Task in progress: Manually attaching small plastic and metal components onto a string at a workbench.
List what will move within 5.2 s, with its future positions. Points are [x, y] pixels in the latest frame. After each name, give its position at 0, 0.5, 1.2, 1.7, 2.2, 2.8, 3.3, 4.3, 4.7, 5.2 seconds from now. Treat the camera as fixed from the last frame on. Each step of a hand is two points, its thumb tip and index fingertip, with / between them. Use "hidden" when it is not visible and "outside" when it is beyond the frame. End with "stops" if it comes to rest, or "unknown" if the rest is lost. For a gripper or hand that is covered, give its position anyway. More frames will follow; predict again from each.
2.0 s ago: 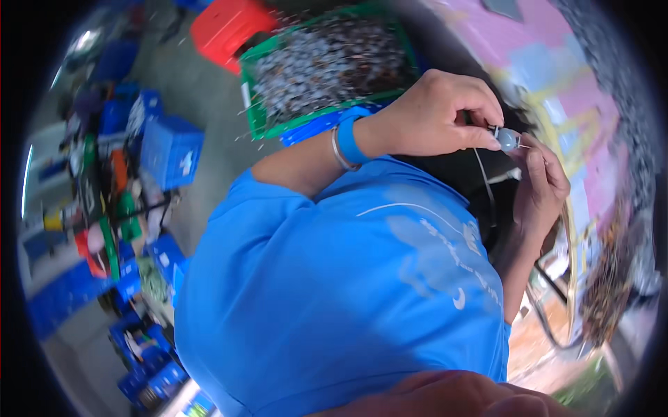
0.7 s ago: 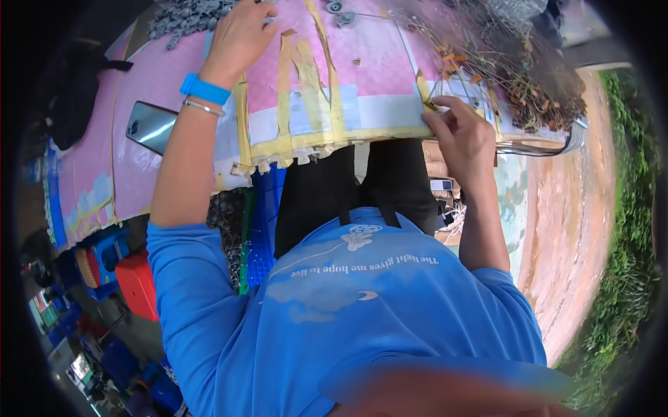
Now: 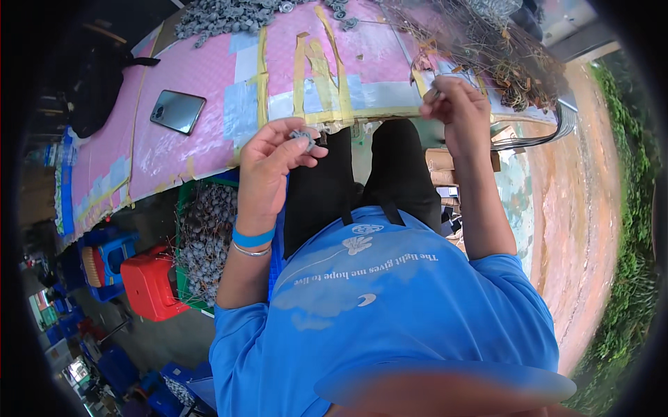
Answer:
gray round plastic base: [303, 139] [338, 143] [346, 137] [334, 144] [356, 166] [350, 146] [339, 139] [320, 158] [326, 154] [322, 146]
thin metal wire string: [432, 95] [393, 76] [338, 142] [340, 159] [385, 205] [386, 181] [371, 165] [361, 186] [365, 182] [349, 165]
gray domed plastic cap: hidden hidden hidden hidden hidden hidden hidden [338, 60] [335, 56] [329, 141]
left hand: [301, 137]/[305, 119] [339, 147]/[341, 129] [346, 151]/[343, 121] [319, 144]/[330, 128] [344, 163]/[355, 150] [354, 165]/[348, 125] [343, 156]/[340, 124] [327, 174]/[315, 142] [334, 167]/[319, 138] [329, 163]/[314, 130]
right hand: [440, 80]/[430, 87] [444, 54]/[437, 63] [369, 147]/[363, 148] [352, 181]/[355, 166] [363, 129]/[356, 137] [350, 112]/[341, 119] [366, 8]/[366, 2] [355, 69]/[353, 59] [339, 57]/[339, 47] [342, 151]/[332, 131]

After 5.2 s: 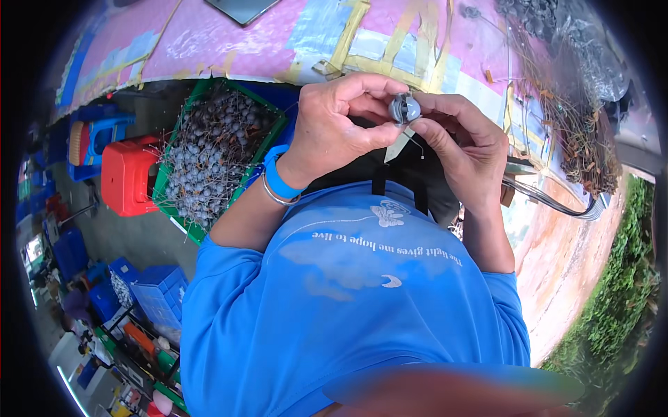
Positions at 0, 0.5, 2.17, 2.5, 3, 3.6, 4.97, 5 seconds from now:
gray round plastic base: [398, 108] [397, 108] [298, 118] hidden hidden hidden hidden hidden
thin metal wire string: [415, 143] hidden [316, 153] hidden hidden hidden hidden hidden
gray domed plastic cap: [411, 108] [407, 106] [301, 113] hidden hidden hidden hidden hidden
gray round plastic base: hidden hidden hidden hidden hidden [472, 12] [398, 98] [398, 97]
left hand: [394, 129]/[399, 88] [392, 120]/[401, 92] [288, 138]/[282, 121] [133, 195]/[115, 192] outside [481, 20]/[479, 11] [392, 103]/[404, 76] [393, 102]/[405, 76]
right hand: [419, 126]/[419, 101] [412, 117]/[412, 99] [358, 100]/[340, 84] [362, 111]/[345, 90] [498, 99]/[500, 90] [500, 80]/[497, 78] [417, 128]/[422, 111] [415, 127]/[420, 111]

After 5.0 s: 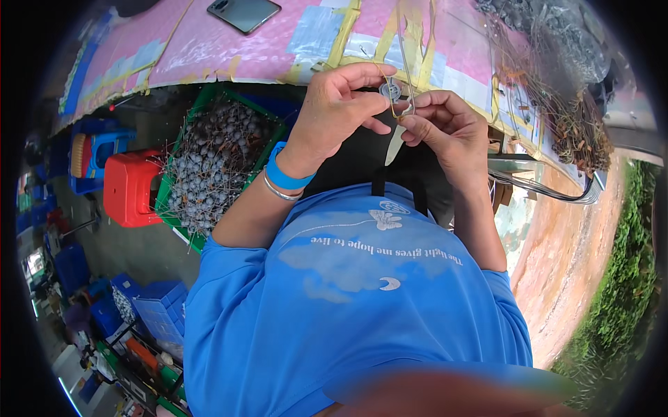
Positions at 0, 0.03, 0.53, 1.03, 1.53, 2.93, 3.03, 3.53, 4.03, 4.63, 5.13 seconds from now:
gray round plastic base: [390, 92] [390, 91] [400, 106] [411, 120] [398, 86] [391, 93] [383, 83] [395, 92] [416, 95] [416, 95] [387, 121]
thin metal wire string: [406, 71] [406, 71] [413, 154] [450, 173] [454, 135] [450, 127] [419, 101] hidden hidden [447, 87] [424, 116]
gray domed plastic cap: hidden hidden hidden hidden hidden [438, 29] [420, 31] [405, 91] [422, 93] [419, 88] [391, 118]
left hand: [385, 95]/[395, 72] [386, 95]/[395, 72] [391, 93]/[405, 92] [406, 105]/[415, 102] [400, 105]/[403, 68] [396, 112]/[394, 80] [392, 100]/[384, 66] [395, 111]/[396, 74] [404, 103]/[421, 70] [404, 101]/[402, 76] [376, 131]/[381, 108]
right hand: [410, 117]/[413, 103] [408, 117]/[411, 103] [415, 106]/[416, 90] [432, 87]/[422, 87] [408, 60]/[403, 62] [438, 34]/[446, 29] [426, 38]/[428, 25] [415, 106]/[413, 88] [431, 88]/[418, 73] [429, 98]/[424, 74] [402, 124]/[395, 105]

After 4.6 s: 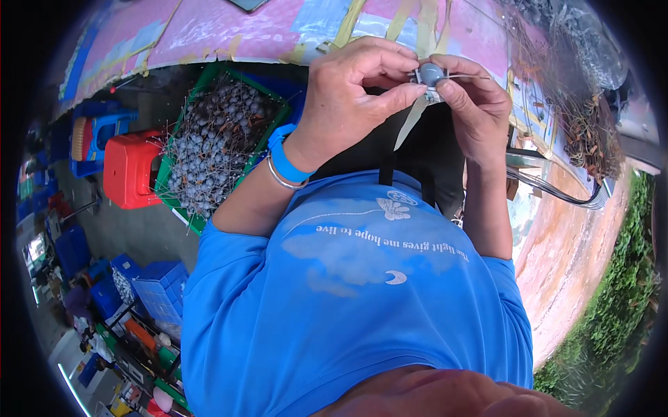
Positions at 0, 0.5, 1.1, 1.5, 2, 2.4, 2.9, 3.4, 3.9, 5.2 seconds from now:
gray round plastic base: [428, 81] [395, 107] [159, 180] hidden hidden hidden hidden hidden hidden hidden
thin metal wire string: [461, 76] [436, 104] hidden hidden hidden hidden hidden hidden hidden hidden
gray domed plastic cap: [431, 74] [399, 105] [159, 177] hidden hidden hidden hidden hidden hidden hidden
gray round plastic base: hidden hidden hidden hidden hidden hidden hidden [388, 41] [401, 70] [425, 113]
thin metal wire string: hidden hidden hidden hidden hidden hidden [526, 124] [473, 69] [431, 66] [452, 180]
left hand: [415, 87]/[414, 60] [383, 117]/[390, 93] [168, 180]/[160, 177] [347, 352]/[362, 375] [519, 271]/[579, 291] outside outside [386, 34]/[402, 30] [402, 79]/[408, 52] [420, 100]/[432, 95]
right hand: [441, 85]/[437, 60] [412, 111]/[405, 90] [334, 97]/[317, 80] [368, 97]/[357, 86] [513, 118]/[527, 105] [525, 147]/[531, 136] [528, 141]/[533, 144] [452, 86]/[452, 80] [417, 89]/[423, 79] [445, 76]/[428, 69]

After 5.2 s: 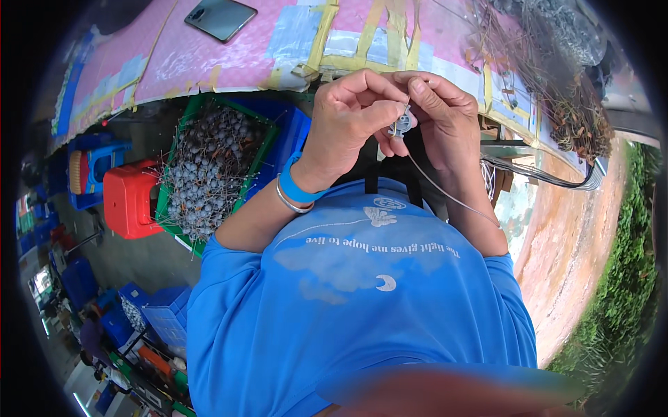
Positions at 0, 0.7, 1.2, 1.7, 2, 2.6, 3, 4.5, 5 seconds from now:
gray round plastic base: [402, 123] [390, 98] [385, 88] [378, 88] [383, 99] [395, 111] [418, 105] hidden hidden
thin metal wire string: [436, 186] [433, 135] [424, 105] hidden hidden hidden [426, 142] hidden hidden
gray domed plastic cap: hidden hidden outside [390, 86] [396, 99] [404, 110] [426, 103] hidden hidden
left hand: [396, 110]/[407, 103] [392, 116]/[398, 81] [388, 104]/[387, 73] [378, 109]/[374, 66] [383, 117]/[384, 83] [395, 122]/[404, 95] [415, 126]/[428, 83] [239, 38]/[237, 25] outside
right hand: [417, 83]/[400, 78] [471, 10]/[471, 5] outside [399, 102]/[396, 76] [404, 117]/[401, 94] [411, 124]/[408, 104] [435, 101]/[413, 84] unknown

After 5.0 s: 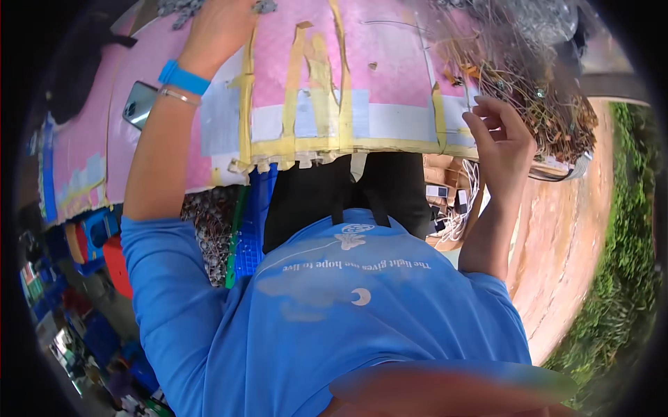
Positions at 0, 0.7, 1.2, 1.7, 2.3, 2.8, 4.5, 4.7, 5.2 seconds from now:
gray round plastic base: hidden [294, 135] [331, 166] [325, 169] [352, 206] [344, 182] [306, 177] [319, 186] [336, 185]
thin metal wire string: hidden [479, 116] [332, 180] [344, 166] [391, 251] [386, 254] [357, 211] [369, 223] [363, 205]
gray domed plastic cap: hidden hidden hidden hidden hidden hidden [319, 167] [328, 189] [336, 177]
left hand: [245, 13]/[242, 6] [296, 139]/[304, 116] [331, 183]/[334, 148] [313, 170]/[322, 147] [343, 203]/[357, 181] [342, 194]/[342, 165] [317, 194]/[296, 154] [325, 204]/[310, 170] [328, 195]/[327, 162]
right hand: [472, 119]/[481, 105] [487, 118]/[476, 121] [347, 169]/[343, 174] [361, 190]/[357, 192] [352, 178]/[338, 183] [346, 140]/[338, 146] [330, 180]/[322, 156] [341, 201]/[333, 183] [349, 175]/[336, 157]

